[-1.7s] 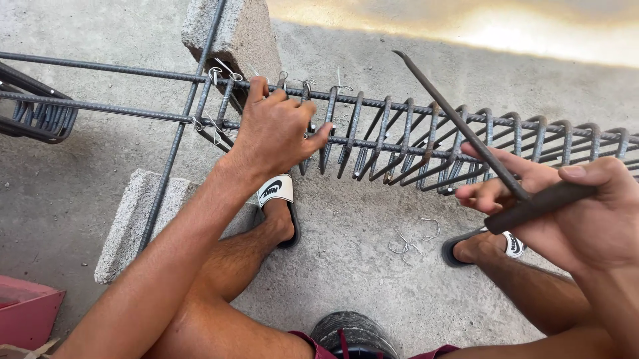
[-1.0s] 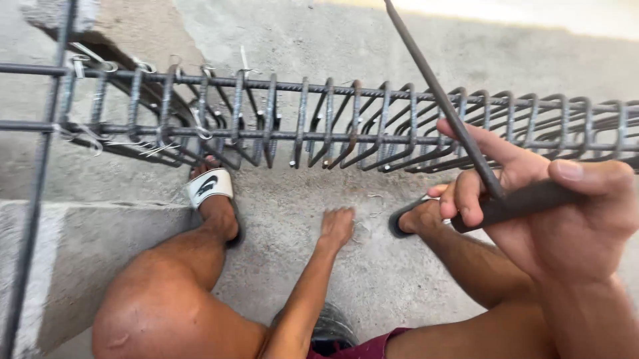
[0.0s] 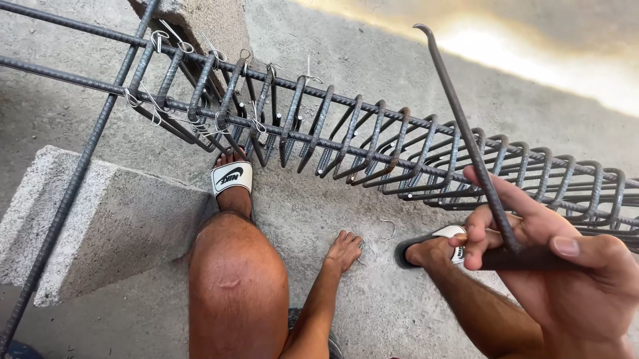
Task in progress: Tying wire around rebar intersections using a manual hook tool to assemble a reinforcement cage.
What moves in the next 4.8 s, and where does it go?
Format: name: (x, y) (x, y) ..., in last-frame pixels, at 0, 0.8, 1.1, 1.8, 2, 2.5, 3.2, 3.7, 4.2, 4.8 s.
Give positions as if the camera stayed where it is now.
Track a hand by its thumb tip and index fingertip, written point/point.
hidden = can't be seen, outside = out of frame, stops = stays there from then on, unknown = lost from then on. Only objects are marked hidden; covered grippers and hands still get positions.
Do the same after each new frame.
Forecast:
metal rebar tying hook: (474, 152) (483, 183) (525, 225) (565, 204) (552, 168) (430, 138) (409, 165) (373, 216) (386, 240) (391, 186)
piece of tie wire: hidden (377, 243) (386, 243) (434, 314) (426, 274) (408, 172) (386, 188) (377, 239) (384, 264) (387, 201)
left hand: (347, 252)/(349, 255) (365, 244)/(369, 239) (379, 236)/(379, 239) (446, 236)/(433, 239) (428, 193)/(420, 185) (387, 163)/(396, 191) (379, 194)/(384, 226) (358, 235)/(332, 266) (366, 258)/(341, 284) (374, 203)/(361, 240)
right hand: (566, 241)/(468, 170) (581, 291)/(482, 212) (624, 336)/(504, 228) (515, 264)/(530, 218) (512, 205)/(509, 221) (435, 166)/(400, 200) (428, 210)/(432, 250) (396, 272)/(409, 294) (410, 285)/(424, 300) (405, 222)/(425, 251)

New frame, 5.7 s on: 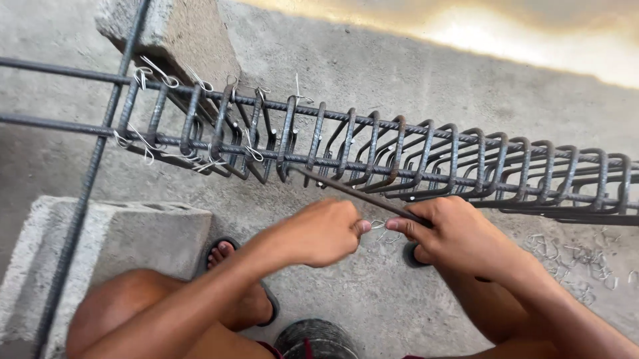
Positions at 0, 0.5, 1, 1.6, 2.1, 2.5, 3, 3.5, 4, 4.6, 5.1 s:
metal rebar tying hook: (379, 203) (383, 193) (384, 195) (379, 212) (368, 218) (362, 240) (369, 190) (349, 212) (347, 200) (377, 170) (383, 164)
piece of tie wire: (377, 224) (384, 223) (386, 221) (390, 235) (383, 238) (381, 256) (366, 213) (368, 228) (366, 220) (371, 219) (376, 217)
left hand: (355, 236)/(342, 260) (364, 227)/(345, 256) (371, 224)/(352, 247) (383, 235)/(361, 251) (381, 237)/(361, 272) (379, 255)/(353, 283) (362, 190)/(354, 230) (371, 188)/(340, 225) (382, 195)/(344, 232) (370, 200)/(356, 239) (378, 179)/(349, 220)
right hand: (395, 229)/(421, 250) (401, 222)/(411, 235) (406, 223)/(411, 233) (397, 239)/(410, 254) (399, 245)/(411, 254) (390, 261)/(400, 276) (391, 228)/(391, 240) (372, 248)/(391, 265) (365, 230)/(382, 258) (372, 231)/(392, 243) (384, 224)/(384, 239)

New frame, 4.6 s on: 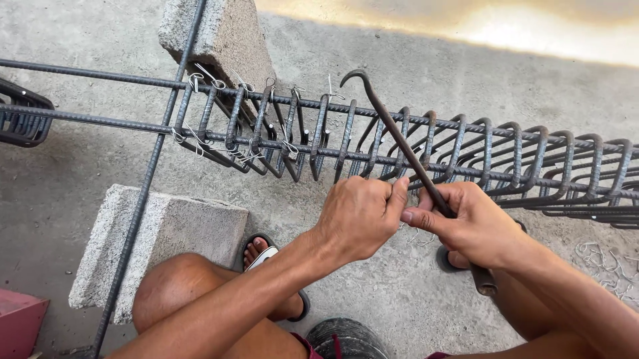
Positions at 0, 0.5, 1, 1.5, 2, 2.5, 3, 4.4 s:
metal rebar tying hook: (411, 158) (418, 151) (415, 181) (417, 214) (407, 259) (431, 170) (371, 157) (371, 146)
piece of tie wire: (406, 203) (410, 202) (407, 214) (422, 239) (416, 225) (410, 211) (366, 184) (342, 179)
left hand: (405, 184)/(390, 223) (413, 163)/(384, 204) (416, 191)/(384, 224) (417, 231)/(375, 245) (418, 274)/(388, 283) (393, 195)/(348, 218) (295, 108)/(285, 120) (297, 96)/(292, 110)
right hand: (406, 218)/(426, 230) (418, 209)/(418, 225) (428, 224)/(442, 251) (429, 246)/(452, 275) (425, 283)/(467, 302) (438, 227)/(437, 228) (388, 207)/(386, 200) (363, 197)/(378, 197)

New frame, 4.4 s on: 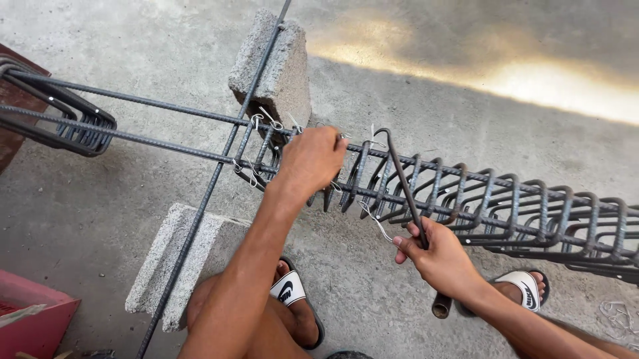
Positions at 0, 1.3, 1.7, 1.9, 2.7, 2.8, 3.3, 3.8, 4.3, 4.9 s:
metal rebar tying hook: (407, 194) (428, 210) (417, 201) (410, 196) (397, 177) (393, 174) (381, 177) (378, 176) stops
piece of tie wire: (377, 222) (394, 235) (386, 226) (379, 218) (373, 206) (368, 202) (363, 204) stops
left hand: (343, 145)/(336, 156) (391, 290)/(404, 303) (351, 193)/(341, 209) (350, 142)/(347, 151) (347, 176)/(348, 184) (343, 173)/(348, 172) (346, 156)/(353, 161) (343, 160)/(351, 163) (344, 159)/(352, 167) (342, 160)/(349, 168)
right hand: (397, 241)/(413, 244) (419, 257)/(431, 253) (405, 245)/(417, 242) (393, 238)/(405, 237) (377, 214)/(391, 215) (374, 209)/(387, 210) (369, 211)/(380, 212) (367, 212)/(376, 213) (370, 213)/(373, 212) (366, 216)/(370, 210)

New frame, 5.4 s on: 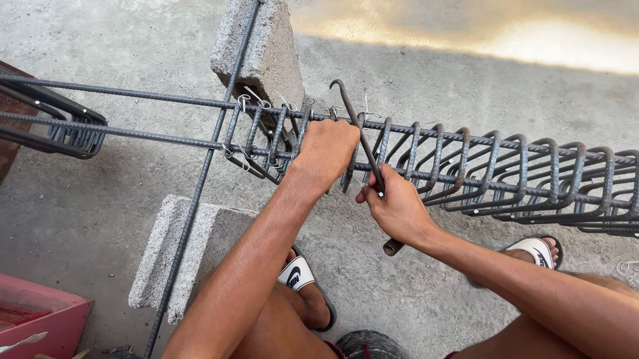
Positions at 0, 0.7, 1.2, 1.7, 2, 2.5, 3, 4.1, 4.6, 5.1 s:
metal rebar tying hook: (369, 156) (367, 143) (371, 132) (369, 129) (369, 135) (381, 134) (412, 128) (424, 150) (431, 156) (427, 206)
piece of tie wire: (358, 182) (353, 178) (353, 175) (354, 172) (354, 171) (363, 169) (363, 170) (355, 164) (350, 151) (350, 152)
left hand: (336, 141)/(343, 148) (338, 140)/(347, 148) (350, 151)/(355, 159) (354, 158)/(351, 162) (344, 179)/(339, 155) (373, 175)/(343, 146) (370, 172)/(344, 143) (356, 165)/(345, 137) (350, 146)/(351, 125) (343, 141)/(339, 143)
right hand: (365, 192)/(367, 187) (361, 185)/(362, 174) (361, 173)/(362, 171) (362, 154)/(364, 167) (366, 172)/(368, 161) (376, 167)/(377, 160) (405, 165)/(406, 156) (420, 188)/(423, 184) (429, 201)/(435, 197) (446, 232)/(461, 255)

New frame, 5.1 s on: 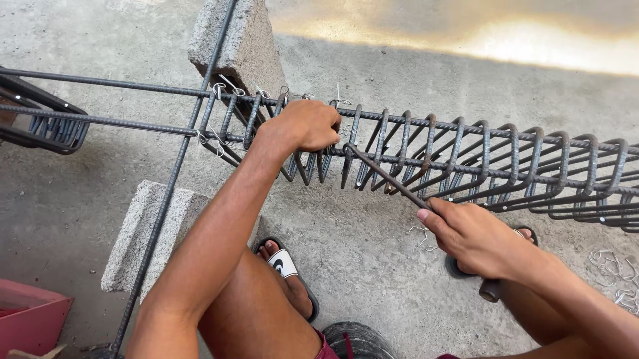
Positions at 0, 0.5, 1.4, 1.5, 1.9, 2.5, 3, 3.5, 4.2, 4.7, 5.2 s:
metal rebar tying hook: (404, 191) (374, 191) (365, 197) (367, 198) (364, 201) (370, 203) (365, 209) (372, 214) (378, 215) (406, 212) (424, 187)
left hand: (327, 135)/(324, 137) (331, 136)/(326, 138) (334, 139)/(331, 141) (336, 145)/(332, 140) (333, 146)/(329, 105) (338, 146)/(324, 129) (341, 141)/(332, 131) (338, 134)/(336, 131) (345, 144)/(338, 130) (349, 135)/(333, 128) (350, 124)/(325, 135)
right hand: (422, 215)/(437, 238) (386, 212)/(393, 225) (373, 224)/(372, 235) (375, 228)/(371, 225) (371, 254)/(377, 202) (381, 278)/(390, 203) (366, 285)/(385, 218) (376, 304)/(398, 224) (406, 309)/(403, 224) (436, 291)/(438, 216) (466, 281)/(514, 237)

